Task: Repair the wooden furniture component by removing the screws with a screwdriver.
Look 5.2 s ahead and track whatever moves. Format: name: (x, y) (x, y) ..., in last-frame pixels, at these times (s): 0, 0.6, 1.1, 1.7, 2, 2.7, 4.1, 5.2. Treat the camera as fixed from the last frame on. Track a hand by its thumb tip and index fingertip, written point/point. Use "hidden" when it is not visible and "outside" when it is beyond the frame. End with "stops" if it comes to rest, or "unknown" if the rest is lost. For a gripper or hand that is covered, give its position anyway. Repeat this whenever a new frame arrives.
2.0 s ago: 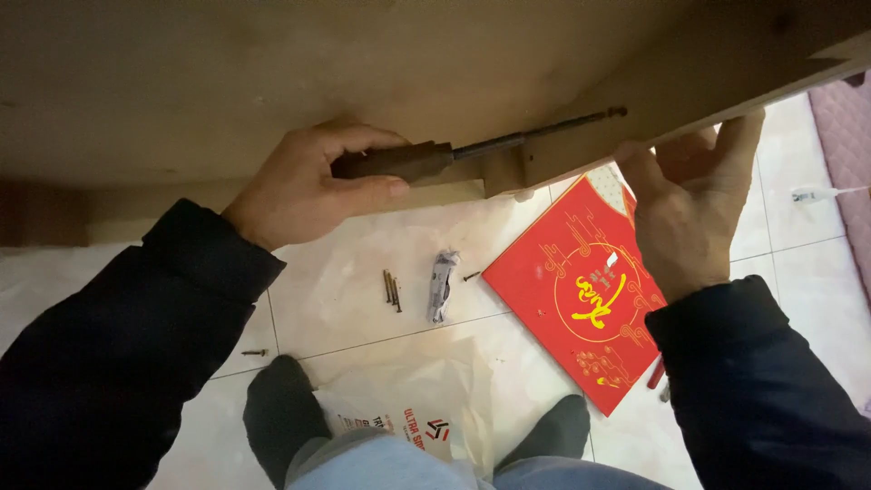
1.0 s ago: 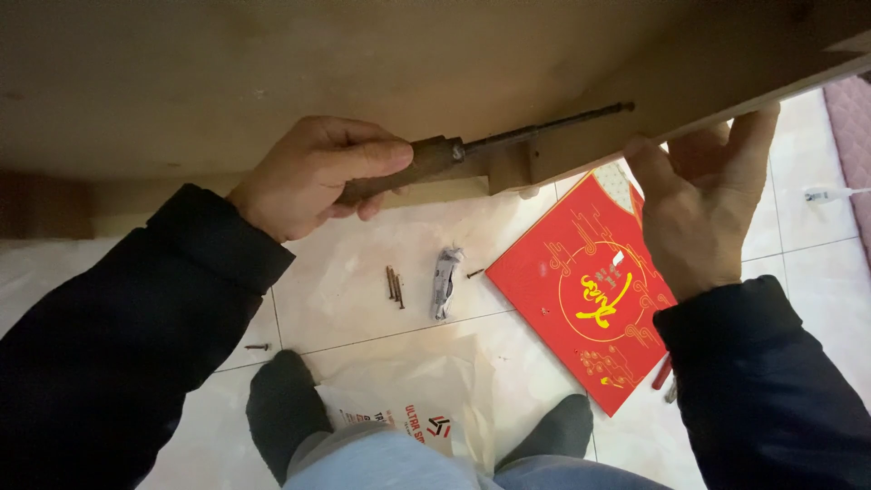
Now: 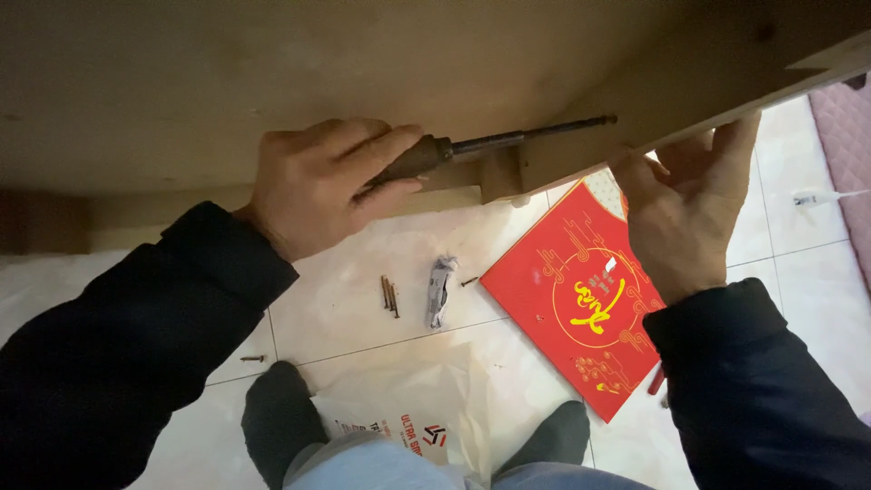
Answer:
left hand: (424, 181)/(416, 137) (433, 169)/(410, 134) (425, 171)/(411, 131) (424, 165)/(380, 182) (429, 169)/(413, 127) (438, 174)/(419, 122) (437, 167)/(424, 150) (438, 172)/(432, 158)

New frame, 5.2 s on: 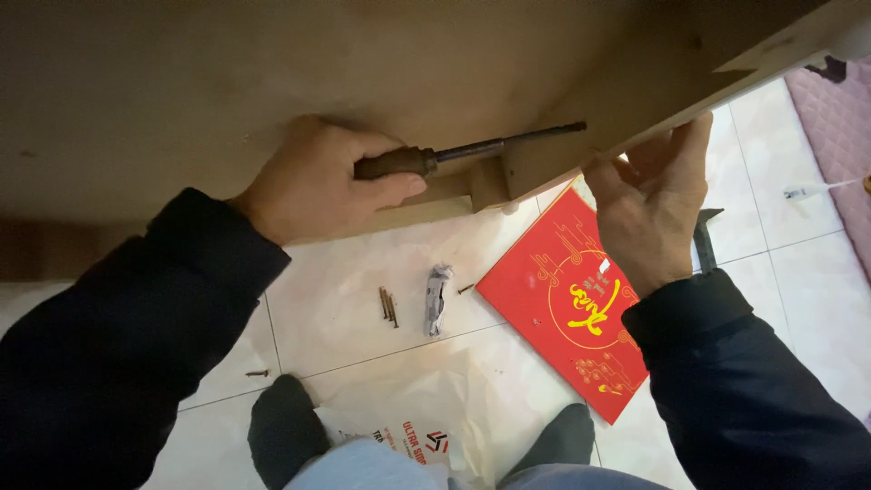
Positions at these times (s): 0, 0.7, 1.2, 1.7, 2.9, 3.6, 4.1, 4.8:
wooden-handled screwdriver: (444, 155) (443, 149) (448, 155) (418, 164) (378, 316) (384, 314) (384, 313) (394, 317)
short dark screw: (465, 289) (465, 289) (465, 289) (465, 289) (480, 269) (481, 271) (483, 274) (491, 273)
left hand: (418, 185)/(413, 172) (420, 180)/(405, 145) (422, 185)/(401, 145) (381, 195)/(387, 160) (347, 338)/(350, 326) (351, 335)/(361, 320) (352, 336)/(358, 318) (363, 338)/(373, 329)
right hand: (584, 152)/(641, 107) (590, 149)/(644, 99) (577, 140)/(633, 105) (568, 165)/(585, 142) (484, 278)/(480, 269) (484, 282)/(478, 272) (489, 281)/(485, 272) (499, 274)/(492, 269)

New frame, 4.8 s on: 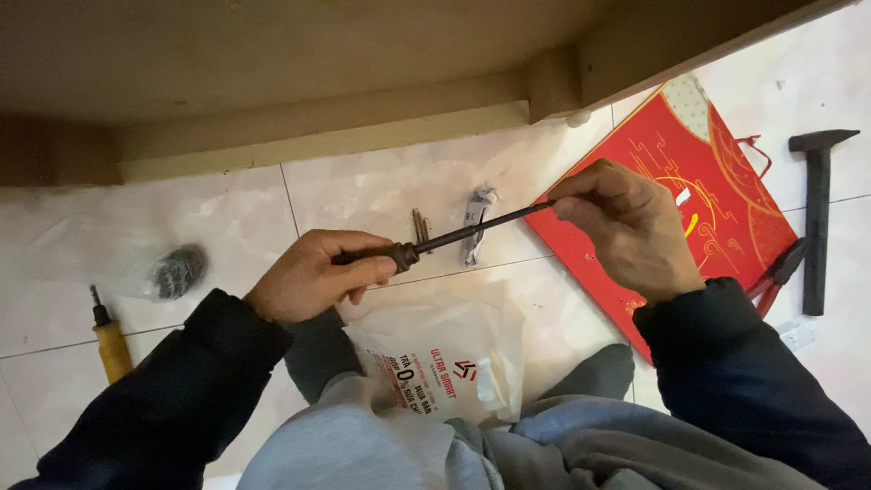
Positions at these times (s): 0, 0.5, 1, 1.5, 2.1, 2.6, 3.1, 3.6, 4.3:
wooden-handled screwdriver: (427, 245) (437, 199) (456, 117) (483, 26) outside outside outside outside outside
short dark screw: (553, 203) (609, 123) hidden outside outside outside hidden hidden hidden
left hand: (392, 266)/(403, 256) (396, 247)/(399, 205) (400, 187)/(407, 140) (379, 134)/(386, 22) (414, 95)/(431, 5) (403, 68)/outside outside (431, 6)/outside outside
right hand: (557, 203)/(549, 196) (608, 137)/(602, 119) outside outside outside outside outside outside (804, 53)/(785, 84)

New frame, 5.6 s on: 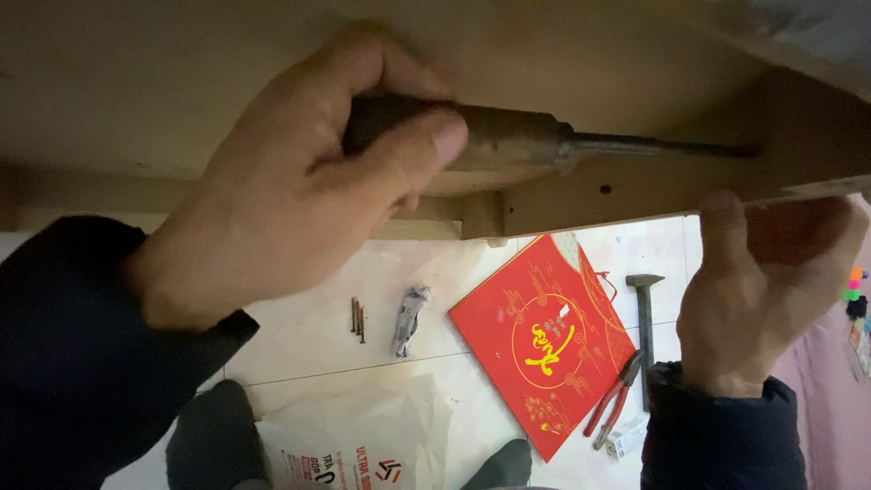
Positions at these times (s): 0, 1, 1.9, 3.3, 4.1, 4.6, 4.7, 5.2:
wooden-handled screwdriver: (555, 140) (558, 137) (563, 148) (578, 129) (577, 132) (575, 137) (580, 131) (584, 131)
short dark screw: (749, 152) (752, 153) (763, 154) (756, 152) (762, 156) (760, 155) (766, 155) (759, 150)
left hand: (450, 126)/(436, 119) (470, 98)/(415, 182) (464, 131)/(429, 174) (546, 132)/(523, 116) (539, 145)/(547, 97) (512, 138)/(503, 104) (499, 101)/(520, 96) (526, 161)/(466, 118)
right hand: (720, 197)/(787, 189) (667, 113)/(644, 130) (725, 214)/(792, 214) (714, 185)/(774, 192) (709, 183)/(790, 167) (708, 187)/(768, 186) (706, 183)/(766, 182) (705, 184)/(774, 176)

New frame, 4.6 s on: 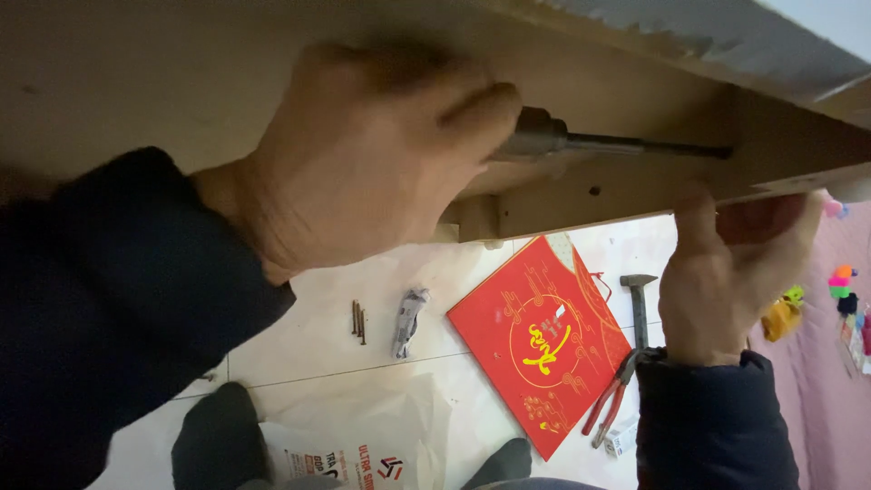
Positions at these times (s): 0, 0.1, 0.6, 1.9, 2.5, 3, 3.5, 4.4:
left hand: (500, 140)/(491, 108) (486, 106)/(505, 101) (515, 162)/(457, 123) (514, 171)/(448, 131) (519, 160)/(506, 105) (538, 162)/(512, 102) (520, 181)/(506, 128) (537, 178)/(495, 125)
right hand: (690, 186)/(745, 184) (688, 182)/(743, 180) (687, 183)/(750, 175) (690, 184)/(752, 180) (694, 184)/(760, 169) (693, 183)/(750, 182) (690, 186)/(757, 185) (693, 190)/(757, 173)

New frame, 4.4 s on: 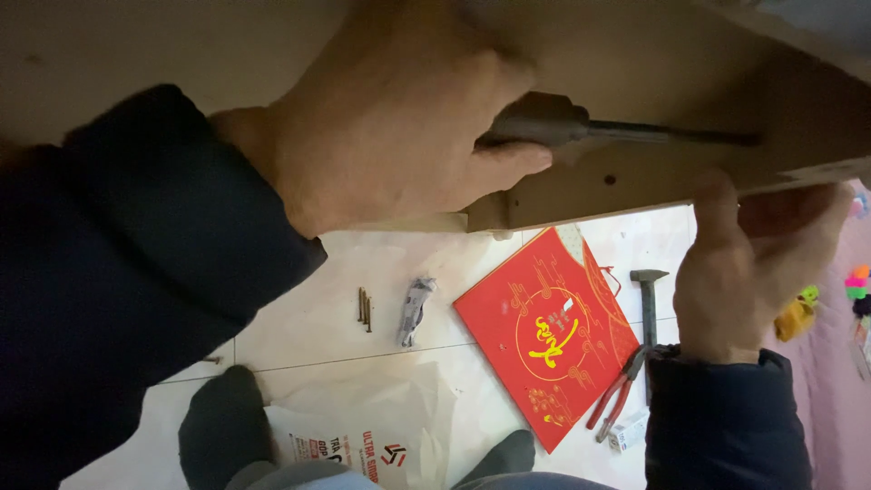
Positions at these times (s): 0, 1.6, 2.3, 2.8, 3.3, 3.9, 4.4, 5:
wooden-handled screwdriver: (574, 125) hidden (315, 294) (305, 318) (314, 313) (334, 306) stops
crumpled silver glue tube: (415, 310) (415, 310) (415, 310) (423, 331) stops
right hand: (710, 175)/(780, 156) (705, 168)/(699, 178) (446, 320)/(454, 287) (402, 352)/(413, 312) (435, 331)/(437, 301) (475, 344)/(487, 312) (483, 359)/(487, 323) (493, 372)/(506, 341)

